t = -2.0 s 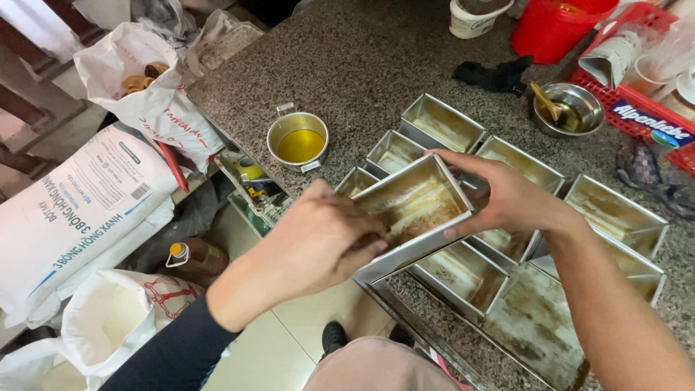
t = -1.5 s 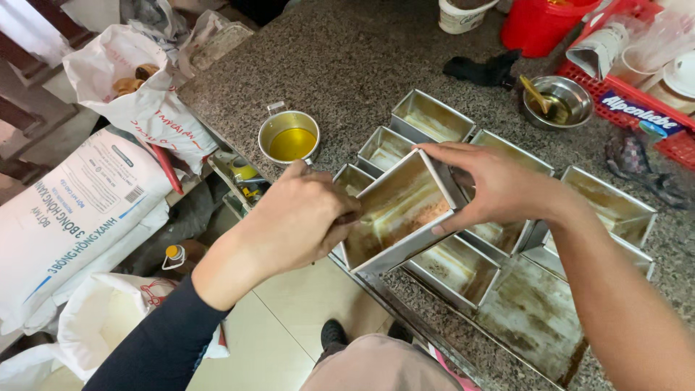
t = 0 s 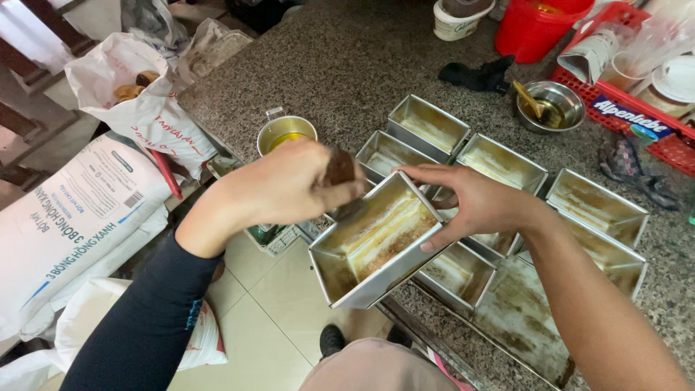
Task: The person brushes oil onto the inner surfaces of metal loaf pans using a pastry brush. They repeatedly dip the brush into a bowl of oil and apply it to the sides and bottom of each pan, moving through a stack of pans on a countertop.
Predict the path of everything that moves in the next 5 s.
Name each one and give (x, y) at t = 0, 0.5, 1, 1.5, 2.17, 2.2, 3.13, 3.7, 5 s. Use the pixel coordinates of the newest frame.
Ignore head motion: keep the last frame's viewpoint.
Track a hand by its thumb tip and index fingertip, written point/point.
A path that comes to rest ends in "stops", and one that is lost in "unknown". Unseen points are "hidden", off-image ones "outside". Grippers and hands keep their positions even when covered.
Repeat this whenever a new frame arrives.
metal loaf pan: (376, 241) (377, 242) (370, 243) (383, 232) (395, 232) (395, 235) (415, 259) (480, 271) (530, 344)
pastry brush with dark wooden handle: (341, 177) (332, 198) (347, 187) (363, 214) (357, 225) (367, 225) (407, 214) (465, 243) (447, 308)
left hand: (358, 193)/(361, 186) (341, 216)/(337, 209) (373, 195)/(375, 191) (369, 227)/(358, 223) (368, 237)/(371, 224) (369, 239)/(372, 226) (434, 229)/(433, 215) (484, 258)/(485, 242) (457, 329)/(458, 315)
right hand: (429, 254)/(392, 165) (430, 253)/(396, 168) (423, 254)/(395, 168) (425, 255)/(402, 168) (432, 263)/(421, 175) (431, 264)/(420, 176) (453, 276)/(442, 195) (507, 298)/(499, 210) (553, 389)/(566, 273)

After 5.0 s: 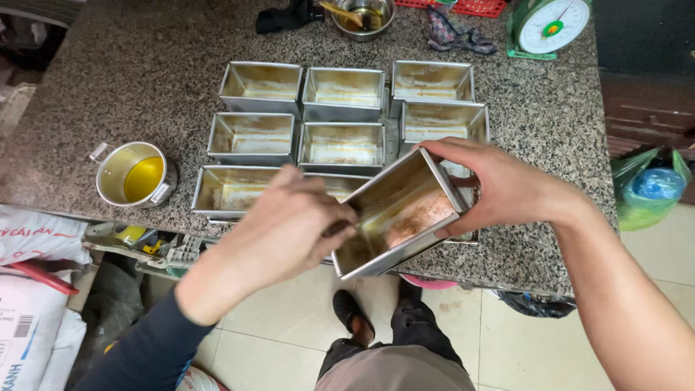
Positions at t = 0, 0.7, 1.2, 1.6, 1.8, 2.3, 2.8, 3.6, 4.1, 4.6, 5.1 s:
metal loaf pan: (397, 214) (437, 203) (447, 213) (447, 213) (454, 208) (451, 204) (450, 210) (429, 204) stops
metal loaf pan: (443, 127) (443, 127) (443, 127) (443, 127) (443, 127) (443, 127) (443, 127) (443, 127) (428, 115) (277, 101) (190, 117)
pastry brush with dark wooden handle: (339, 227) (355, 204) (381, 198) (423, 226) (410, 220) (421, 202) (452, 214) (369, 166) (302, 161) (44, 205) (94, 171)
left hand: (354, 239)/(352, 227) (369, 206)/(365, 191) (393, 200)/(388, 180) (428, 237)/(434, 219) (414, 231)/(423, 214) (424, 221)/(429, 210) (439, 228)/(456, 217) (380, 167)/(378, 147) (311, 167)/(305, 146) (47, 196)/(44, 193) (101, 166)/(96, 174)
right hand: (451, 235)/(417, 141) (456, 237)/(463, 167) (459, 224)/(457, 163) (453, 205)/(463, 161) (453, 252)/(449, 181) (461, 248)/(453, 182) (460, 254)/(467, 175) (440, 175)/(463, 117) (444, 155)/(464, 86) (309, 138)/(327, 75) (229, 155)/(251, 93)

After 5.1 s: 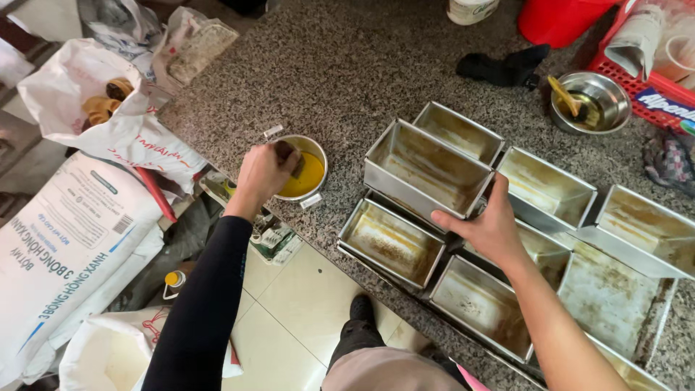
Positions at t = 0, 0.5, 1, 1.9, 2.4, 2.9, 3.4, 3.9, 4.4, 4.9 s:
metal loaf pan: (427, 171) (423, 166) (432, 175) (458, 188) (485, 190) (498, 188) (492, 190) (498, 186) (494, 176) (504, 184)
pastry brush with dark wooden handle: (287, 156) (270, 144) (373, 184) (483, 215) (513, 227) (519, 236) (469, 190) (473, 193) (540, 233) (499, 184)
left hand: (296, 156)/(285, 157) (272, 142)/(271, 137) (389, 187)/(393, 179) (499, 212)/(497, 201) (522, 219)/(518, 215) (522, 229)/(522, 217) (483, 205)/(482, 196) (491, 192)/(488, 182) (544, 217)/(552, 208) (514, 186)/(518, 170)
right hand: (433, 215)/(482, 163) (427, 209)/(479, 162) (438, 226)/(486, 163) (457, 243)/(533, 182) (473, 245)/(563, 188) (477, 245)/(577, 190) (479, 245)/(571, 191) (477, 245)/(572, 193) (474, 238)/(570, 191) (481, 241)/(581, 199)

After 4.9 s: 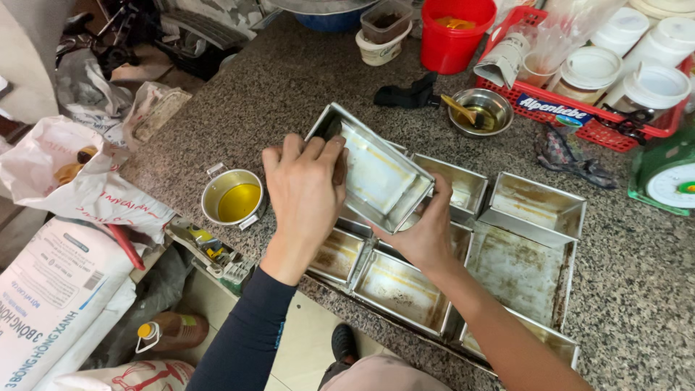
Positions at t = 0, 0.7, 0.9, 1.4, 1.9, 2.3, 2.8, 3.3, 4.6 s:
metal loaf pan: (367, 168) (371, 182) (364, 189) (367, 198) (356, 202) (358, 198) (348, 192) (362, 182) (393, 165)
pastry brush with dark wooden handle: (338, 163) (341, 173) (344, 180) (338, 184) (346, 184) (309, 186) (346, 184) (339, 194) (323, 170)
left hand: (349, 163)/(351, 150) (346, 174)/(345, 166) (346, 180)/(343, 172) (337, 218)/(349, 203) (338, 203)/(343, 192) (325, 182)/(321, 177) (345, 180)/(338, 175) (350, 196)/(351, 191) (340, 161)/(337, 152)
right hand: (371, 224)/(434, 173) (375, 237)/(424, 164) (378, 244)/(422, 160) (400, 240)/(413, 156) (391, 246)/(403, 160) (390, 242)/(404, 161) (382, 237)/(397, 156) (391, 233)/(399, 153) (409, 213)/(443, 140)

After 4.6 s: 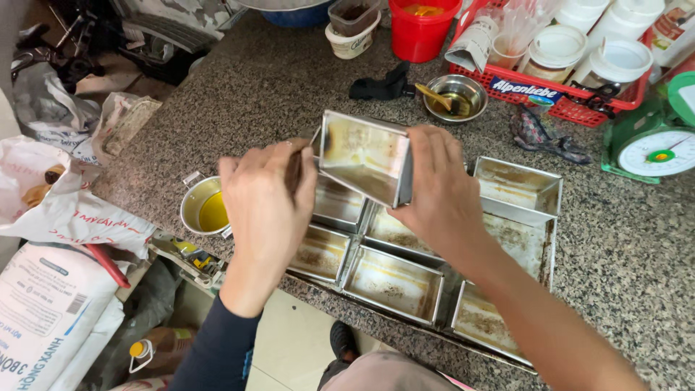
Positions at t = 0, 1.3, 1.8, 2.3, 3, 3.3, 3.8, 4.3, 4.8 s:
metal loaf pan: (366, 159) (424, 106) (435, 110) (411, 112) (325, 143) (302, 161) (300, 160) (293, 159) (312, 163)
pastry brush with dark wooden handle: (295, 168) (452, 179) (457, 219) (436, 181) (170, 197) (199, 199) (167, 181) (201, 197) (332, 207)
left hand: (311, 158)/(308, 149) (451, 213)/(471, 171) (436, 243)/(451, 210) (433, 215)/(443, 189) (176, 189)/(177, 190) (207, 196)/(205, 200) (170, 176)/(174, 177) (205, 210)/(214, 193) (327, 221)/(343, 202)
right hand: (386, 205)/(412, 130) (453, 164)/(494, 148) (420, 171)/(506, 161) (417, 176)/(499, 155) (333, 189)/(380, 138) (311, 201)/(352, 150) (308, 199)/(349, 152) (320, 199)/(329, 133) (350, 206)/(354, 156)

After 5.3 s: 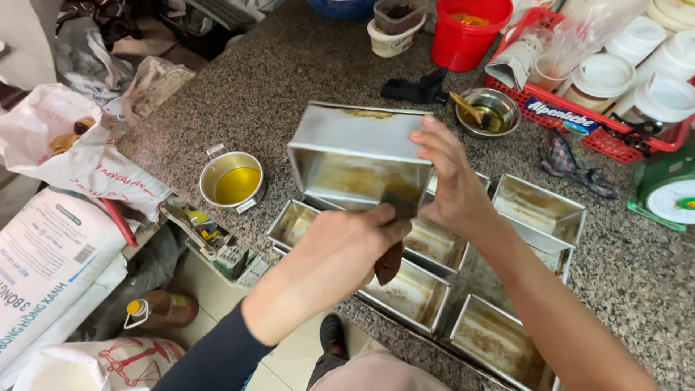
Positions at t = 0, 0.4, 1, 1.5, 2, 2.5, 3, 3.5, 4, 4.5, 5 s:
metal loaf pan: (364, 154) (391, 159) (428, 158) (432, 156) (426, 156) (413, 156) (419, 151) (424, 148) (428, 141) (430, 148) (422, 146)
pastry brush with dark wooden handle: (393, 234) (406, 217) (402, 209) (389, 206) (400, 198) (413, 198) (391, 195) (413, 223) (414, 219) (380, 187) (375, 189)
left hand: (382, 240)/(402, 224) (396, 232)/(419, 207) (389, 227)/(410, 202) (373, 214)/(387, 194) (381, 199)/(386, 190) (401, 209)/(427, 195) (381, 199)/(395, 182) (401, 223)/(426, 199) (400, 225)/(421, 205) (373, 201)/(399, 172) (360, 190)/(383, 163)
right hand: (397, 207)/(421, 152) (424, 203)/(455, 159) (453, 204)/(496, 160) (462, 201)/(498, 166) (458, 206)/(495, 171) (437, 213)/(481, 170) (442, 209)/(479, 174) (445, 203)/(480, 170) (453, 194)/(484, 165) (453, 196)/(493, 167) (453, 194)/(493, 167)

